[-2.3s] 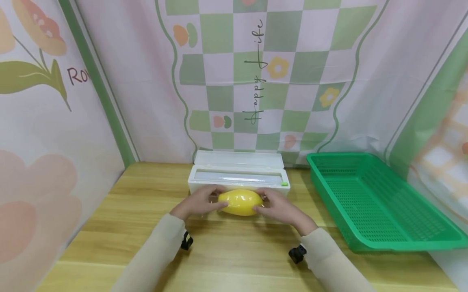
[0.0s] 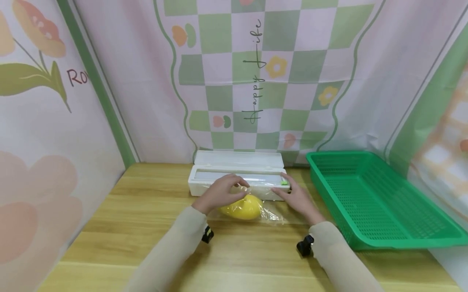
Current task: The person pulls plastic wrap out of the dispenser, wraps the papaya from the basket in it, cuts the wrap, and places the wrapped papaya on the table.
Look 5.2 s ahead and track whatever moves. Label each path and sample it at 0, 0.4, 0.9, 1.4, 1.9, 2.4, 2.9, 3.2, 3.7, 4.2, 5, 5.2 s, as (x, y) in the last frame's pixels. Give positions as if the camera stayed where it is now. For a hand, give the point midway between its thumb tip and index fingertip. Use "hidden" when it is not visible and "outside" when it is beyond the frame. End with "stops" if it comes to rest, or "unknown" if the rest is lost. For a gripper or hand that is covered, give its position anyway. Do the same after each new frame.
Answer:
small green slide cutter: (284, 183) (284, 183) (284, 183) (284, 183) (280, 183) hidden hidden hidden hidden hidden (258, 182) (253, 182)
left hand: (257, 191) (277, 186) (293, 182) (297, 184) (290, 182) (286, 183) (284, 183) (283, 183) (280, 182) (279, 182) (269, 182) (264, 182)

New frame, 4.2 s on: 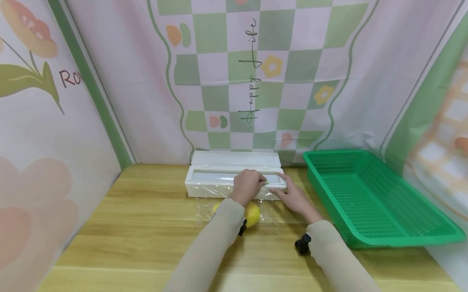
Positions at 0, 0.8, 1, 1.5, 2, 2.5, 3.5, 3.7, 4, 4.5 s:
small green slide cutter: hidden (255, 182) (250, 182) (248, 182) (246, 182) (239, 182) (224, 180) (219, 181) (217, 180) (214, 181)
left hand: (276, 182) (267, 182) (261, 182) (259, 182) (256, 182) (251, 182) (235, 181) (231, 181) (229, 181) (225, 181)

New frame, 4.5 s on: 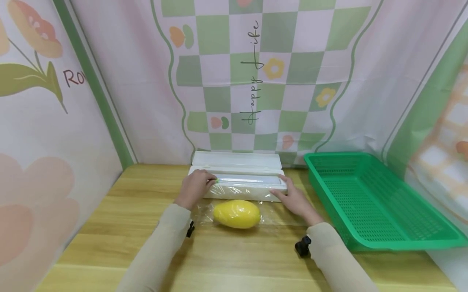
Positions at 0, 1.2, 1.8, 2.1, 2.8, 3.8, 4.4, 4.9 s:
small green slide cutter: (215, 182) (210, 181) (204, 180) (204, 180) (196, 180) hidden (190, 181) (190, 181)
left hand: (226, 182) (221, 182) (214, 181) (214, 181) (206, 181) (210, 182) (239, 213) (239, 209)

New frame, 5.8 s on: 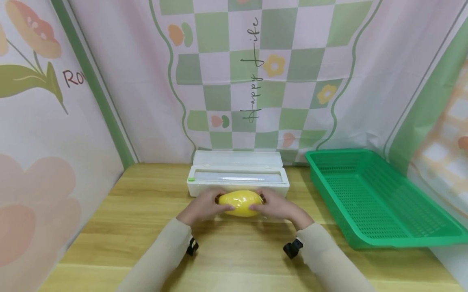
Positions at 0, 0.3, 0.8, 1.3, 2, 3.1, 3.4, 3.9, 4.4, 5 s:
yellow papaya: (241, 203) (242, 202) (243, 212) (243, 210) (243, 209) (245, 222) (246, 222) (248, 220) (249, 218) (250, 217)
clear plastic wrap sheet: (241, 201) (242, 200) (244, 212) (243, 210) (244, 209) (248, 223) stops
left hand: (243, 204) (244, 201) (239, 211) (238, 206) (246, 209) (244, 209) (243, 212) (244, 228) (245, 238) (255, 242)

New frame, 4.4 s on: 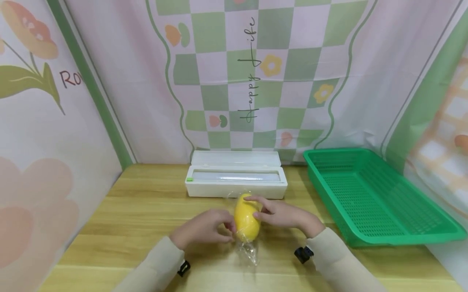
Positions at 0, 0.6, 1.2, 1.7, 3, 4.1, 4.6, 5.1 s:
left hand: (243, 237) (253, 242) (254, 221) (257, 225) (256, 222) (256, 219) (253, 222) (250, 216)
right hand: (259, 207) (259, 206) (259, 206) (260, 207) (264, 228) (265, 217) (256, 210) (257, 208)

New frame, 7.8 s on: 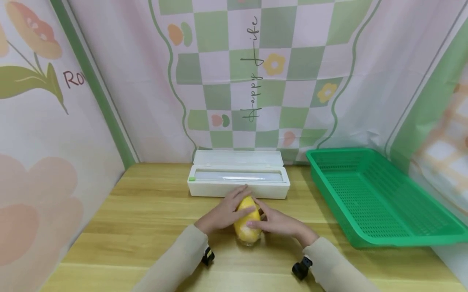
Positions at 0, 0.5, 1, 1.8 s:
left hand: (263, 199) (262, 211) (263, 204) unknown
right hand: (261, 207) (265, 202) (263, 217) unknown

